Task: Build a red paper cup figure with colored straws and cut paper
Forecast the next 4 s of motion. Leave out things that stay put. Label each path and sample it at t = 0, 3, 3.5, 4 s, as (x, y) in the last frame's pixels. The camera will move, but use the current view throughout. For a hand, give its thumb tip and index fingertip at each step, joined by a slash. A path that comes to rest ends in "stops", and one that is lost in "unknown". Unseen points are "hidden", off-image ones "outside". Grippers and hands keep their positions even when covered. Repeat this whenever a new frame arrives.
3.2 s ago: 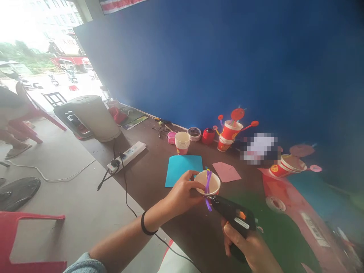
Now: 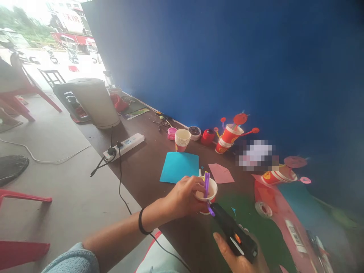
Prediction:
red paper cup with purple and yellow straws: (206, 193) (211, 194) (216, 196) (217, 205)
left hand: (210, 208)/(206, 192) (213, 206)/(208, 193) (214, 209)/(209, 191) (211, 200)/(205, 186)

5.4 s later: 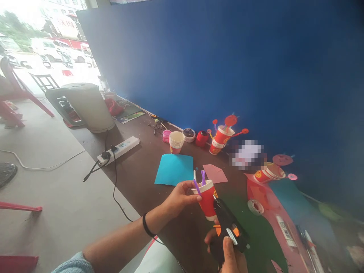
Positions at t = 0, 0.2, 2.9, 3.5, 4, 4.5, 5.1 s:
red paper cup with purple and yellow straws: (208, 200) (208, 201) (209, 223) (209, 224) (208, 221) (210, 223) (212, 223)
black hot glue gun: (227, 227) (228, 228) hidden hidden (241, 246) (251, 249) (255, 256)
left hand: (204, 198)/(203, 191) (203, 200)/(203, 195) (215, 231)/(212, 219) (214, 230)/(213, 217) (214, 227)/(213, 215) (216, 228)/(215, 214) (217, 228)/(215, 215)

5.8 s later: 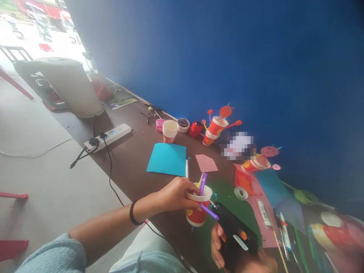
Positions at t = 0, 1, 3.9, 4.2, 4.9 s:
red paper cup with purple and yellow straws: (198, 206) (198, 205) (198, 209) (168, 169) (169, 164)
black hot glue gun: (235, 231) (230, 229) hidden hidden (184, 171)
left hand: (202, 211)/(202, 199) (202, 211)/(203, 199) (199, 209)/(198, 197) (167, 168)/(167, 163) (166, 166)/(166, 165)
right hand: (245, 233)/(220, 236) (251, 236)/(223, 228) unknown

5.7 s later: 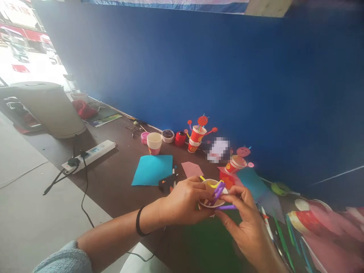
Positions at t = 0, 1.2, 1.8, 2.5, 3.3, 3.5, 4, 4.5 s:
red paper cup with purple and yellow straws: (210, 197) (237, 213) (228, 217) (223, 215) (223, 218) (225, 208) (226, 224) (228, 225)
left hand: (214, 212)/(209, 209) (247, 240)/(235, 213) (229, 229)/(228, 195) (226, 222)/(220, 197) (228, 225)/(225, 193) (232, 225)/(236, 203) (232, 223)/(237, 217) (228, 219)/(226, 205)
right hand: (218, 208)/(217, 199) (241, 206)/(238, 199) (246, 202)/(237, 192) (250, 214)/(241, 198) (239, 218)/(241, 223) (238, 218)/(236, 215) (235, 219)/(234, 222) (238, 216)/(235, 213)

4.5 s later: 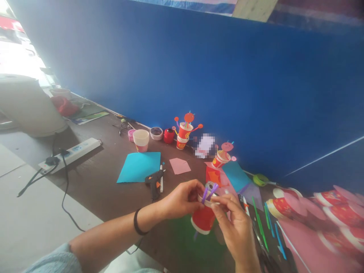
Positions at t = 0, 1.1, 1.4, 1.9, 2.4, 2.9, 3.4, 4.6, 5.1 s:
red paper cup with purple and yellow straws: (205, 214) (194, 227) (195, 230) (198, 224) (201, 218) (200, 219) (202, 211) (199, 213) (199, 218)
left hand: (205, 208)/(205, 196) (185, 214)/(193, 192) (185, 220)/(195, 196) (189, 224)/(197, 198) (192, 212)/(194, 191) (193, 201)/(194, 184) (199, 201)/(198, 185) (201, 199)/(205, 200) (201, 195)/(200, 199)
right hand: (215, 205)/(213, 202) (205, 198)/(199, 198) (203, 200)/(202, 205) (208, 207)/(207, 212) (204, 219)/(213, 186) (204, 210)/(219, 184) (197, 206)/(216, 184) (209, 200)/(206, 200) (209, 197)/(208, 198)

